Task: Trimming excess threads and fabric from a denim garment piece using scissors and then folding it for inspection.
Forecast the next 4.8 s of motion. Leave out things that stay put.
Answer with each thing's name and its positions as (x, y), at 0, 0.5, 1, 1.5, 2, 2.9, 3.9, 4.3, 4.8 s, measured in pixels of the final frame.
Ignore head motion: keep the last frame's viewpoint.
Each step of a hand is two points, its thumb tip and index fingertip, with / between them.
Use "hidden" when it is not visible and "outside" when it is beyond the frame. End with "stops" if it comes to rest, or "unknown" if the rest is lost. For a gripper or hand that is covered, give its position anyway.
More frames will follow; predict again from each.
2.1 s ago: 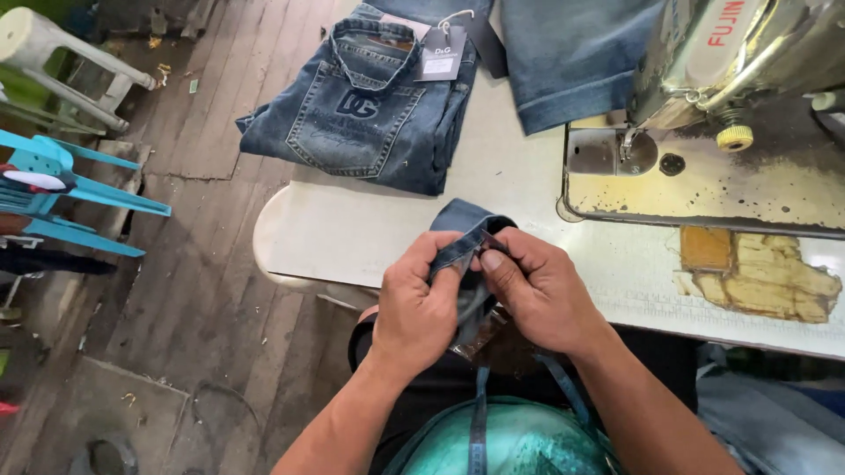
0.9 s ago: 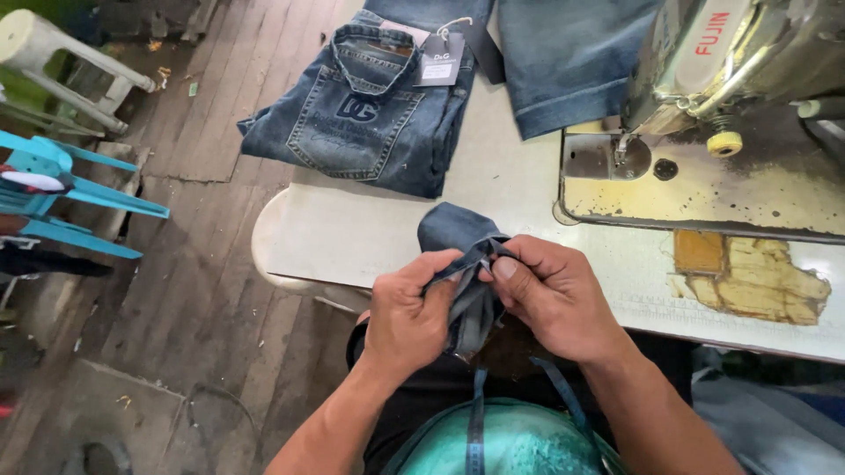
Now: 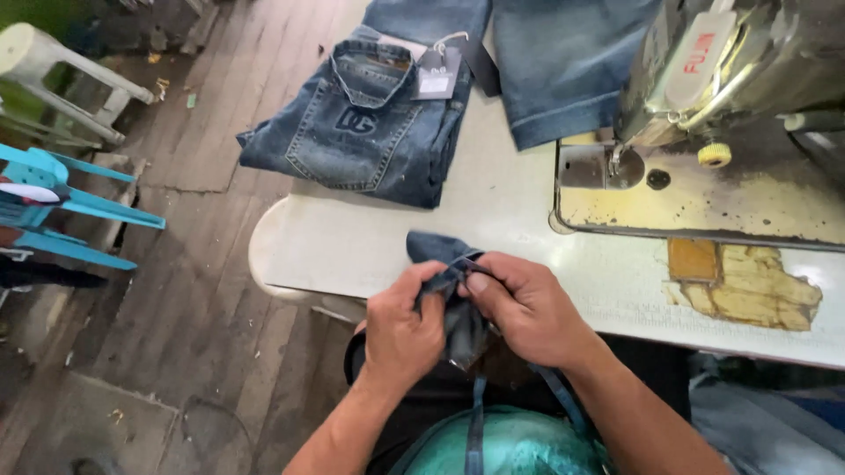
dark thread snips: hidden hidden hidden hidden (475, 256) (471, 263) (468, 273) (471, 266) (470, 263)
right hand: (470, 262)/(475, 297) (479, 266)/(475, 296) (472, 258)/(469, 285) (466, 251)/(465, 275) (469, 261)/(473, 293) (470, 258)/(465, 288) (461, 270)/(466, 304) (465, 266)/(469, 297) (466, 262)/(470, 294)

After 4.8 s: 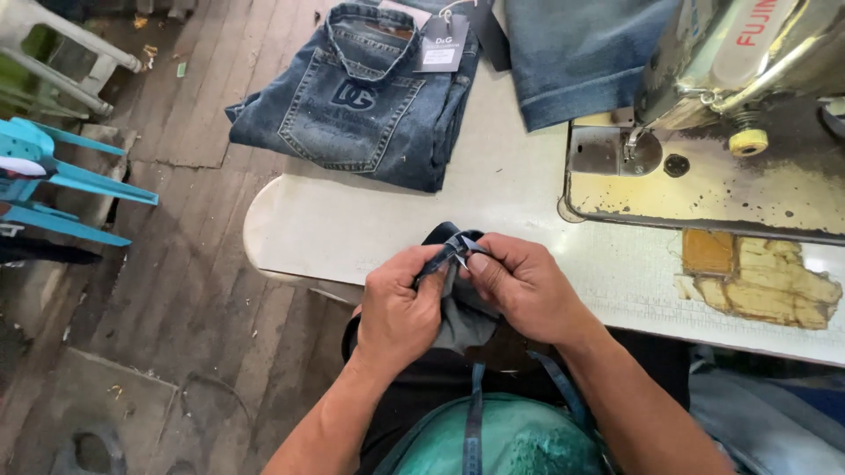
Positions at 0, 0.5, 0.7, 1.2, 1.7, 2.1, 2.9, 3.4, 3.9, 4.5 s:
small blue denim hem piece: (458, 288) (465, 287) (459, 280) (463, 283) (455, 277) (455, 285) (448, 274) (464, 269) (456, 265) (464, 253)
left hand: (441, 256)/(457, 250) (445, 253)/(457, 248) (435, 258)/(452, 248) (443, 249)/(462, 237) (436, 262)/(450, 247) (441, 259)/(451, 248) (427, 246)/(446, 242) (444, 243)/(463, 236) (427, 242)/(449, 220) (435, 244)/(453, 223)
right hand: (468, 254)/(471, 287) (473, 250)/(475, 287) (471, 252)/(469, 283) (478, 245)/(475, 276) (465, 249)/(469, 282) (469, 249)/(468, 280) (458, 245)/(457, 272) (476, 239)/(473, 268) (466, 235)/(461, 258) (471, 237)/(469, 259)

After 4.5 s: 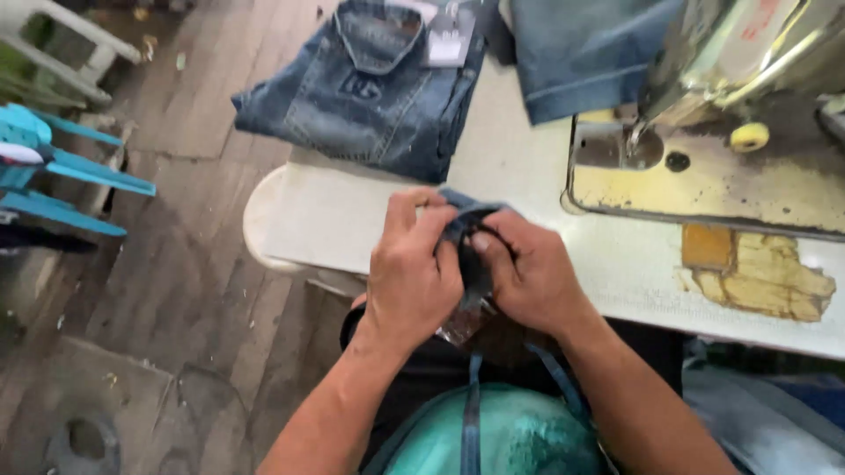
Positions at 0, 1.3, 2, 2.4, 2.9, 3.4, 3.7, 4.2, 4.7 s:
small blue denim hem piece: (469, 244) (460, 253) (451, 247) (458, 250) (451, 251) (450, 254) (455, 254) (453, 257) (446, 257)
left hand: (440, 234)/(458, 214) (429, 238)/(455, 213) (420, 238)/(443, 217) (435, 232)/(450, 215) (427, 232)/(441, 217) (419, 235)/(437, 217) (434, 237)/(448, 221) (435, 237)/(449, 221) (422, 236)/(439, 220)
right hand: (476, 227)/(473, 250) (468, 233)/(461, 252) (456, 234)/(453, 255) (468, 230)/(464, 255) (461, 229)/(458, 254) (458, 236)/(456, 258) (465, 232)/(462, 257) (466, 230)/(461, 253) (454, 229)/(449, 252)

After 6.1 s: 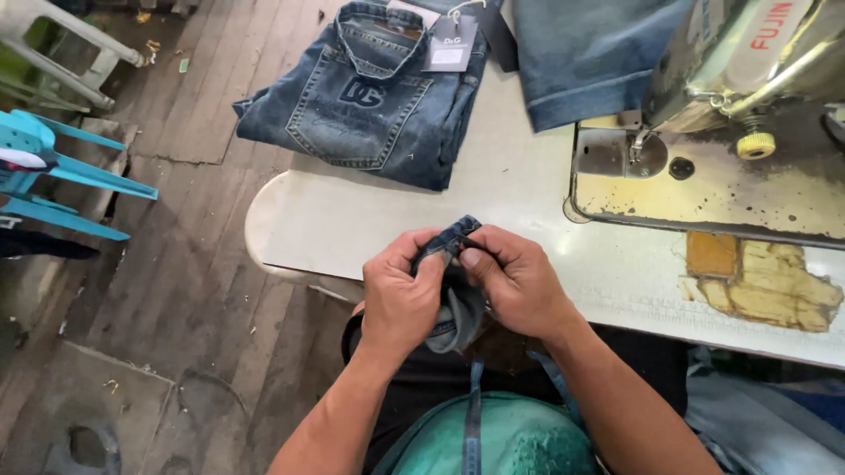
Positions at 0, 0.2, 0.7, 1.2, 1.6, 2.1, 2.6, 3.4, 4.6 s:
small blue denim hem piece: (454, 282) (457, 279) (454, 277) (465, 277) (469, 274) (463, 279) (464, 279) (480, 265) (532, 261)
dark thread snips: hidden hidden hidden hidden hidden hidden hidden (555, 238) (584, 242)
left hand: (434, 252)/(447, 236) (434, 255)/(447, 238) (436, 243)/(446, 226) (449, 238)/(460, 223) (456, 242)/(463, 221) (452, 235)/(464, 220) (445, 237)/(458, 221) (419, 244)/(461, 206) (517, 263)/(526, 248)
right hand: (467, 246)/(460, 263) (470, 247)/(464, 270) (468, 240)/(463, 262) (479, 237)/(472, 255) (483, 236)/(477, 261) (479, 231)/(473, 250) (477, 237)/(471, 254) (533, 264)/(521, 249) (550, 235)/(546, 246)

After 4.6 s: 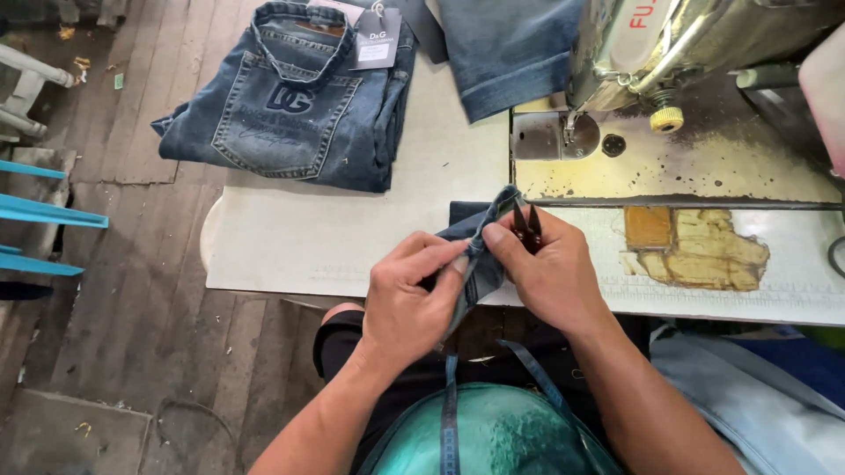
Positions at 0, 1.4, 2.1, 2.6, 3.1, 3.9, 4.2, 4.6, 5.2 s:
small blue denim hem piece: (479, 255) (461, 258) (467, 244) (458, 284) (460, 306) (450, 309) (443, 303) (453, 294) (460, 300)
dark thread snips: (528, 230) (518, 294) (537, 223) (538, 242) (518, 261) (548, 236) (559, 227) (533, 230) (535, 233)
left hand: (463, 259)/(471, 243) (442, 234)/(443, 228) (434, 240)/(445, 233) (431, 243)/(449, 245) (450, 267)/(464, 270) (432, 272)/(442, 269) (421, 274)/(433, 276) (424, 271)/(446, 260) (449, 272)/(463, 275)
right hand: (495, 227)/(493, 237) (473, 309)/(482, 327) (499, 224)/(496, 215) (481, 235)/(482, 221) (468, 258)/(473, 262) (466, 283)/(467, 269) (548, 219)/(512, 262) (490, 267)/(485, 245) (493, 245)/(482, 240)

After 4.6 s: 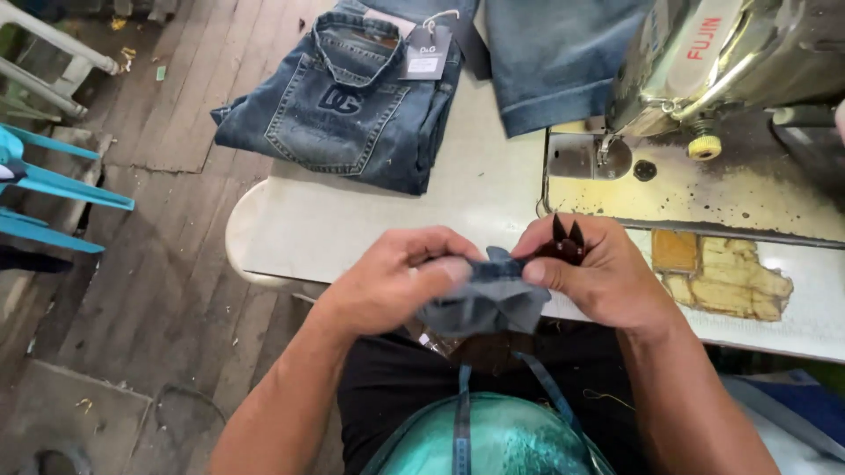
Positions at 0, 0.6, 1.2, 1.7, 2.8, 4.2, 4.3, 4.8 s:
small blue denim hem piece: (486, 296) (492, 302) (483, 303) (465, 310) (485, 306) (475, 307) stops
dark thread snips: (566, 243) (570, 245) (613, 260) (566, 255) (563, 265) (553, 283) (549, 288) (575, 271)
left hand: (463, 270)/(483, 262) (484, 274)/(497, 279) (472, 265)/(493, 265) (457, 264)/(480, 273) (487, 297)/(492, 292) (467, 288)/(489, 279) (468, 289)/(494, 283) (463, 293)/(485, 282)
right hand: (522, 274)/(519, 253) (529, 252)/(519, 247) (549, 266)/(536, 269) (526, 284)/(504, 267) (526, 303)/(521, 277) (502, 289)/(503, 270) (497, 288)/(499, 278) (542, 286)/(528, 269)

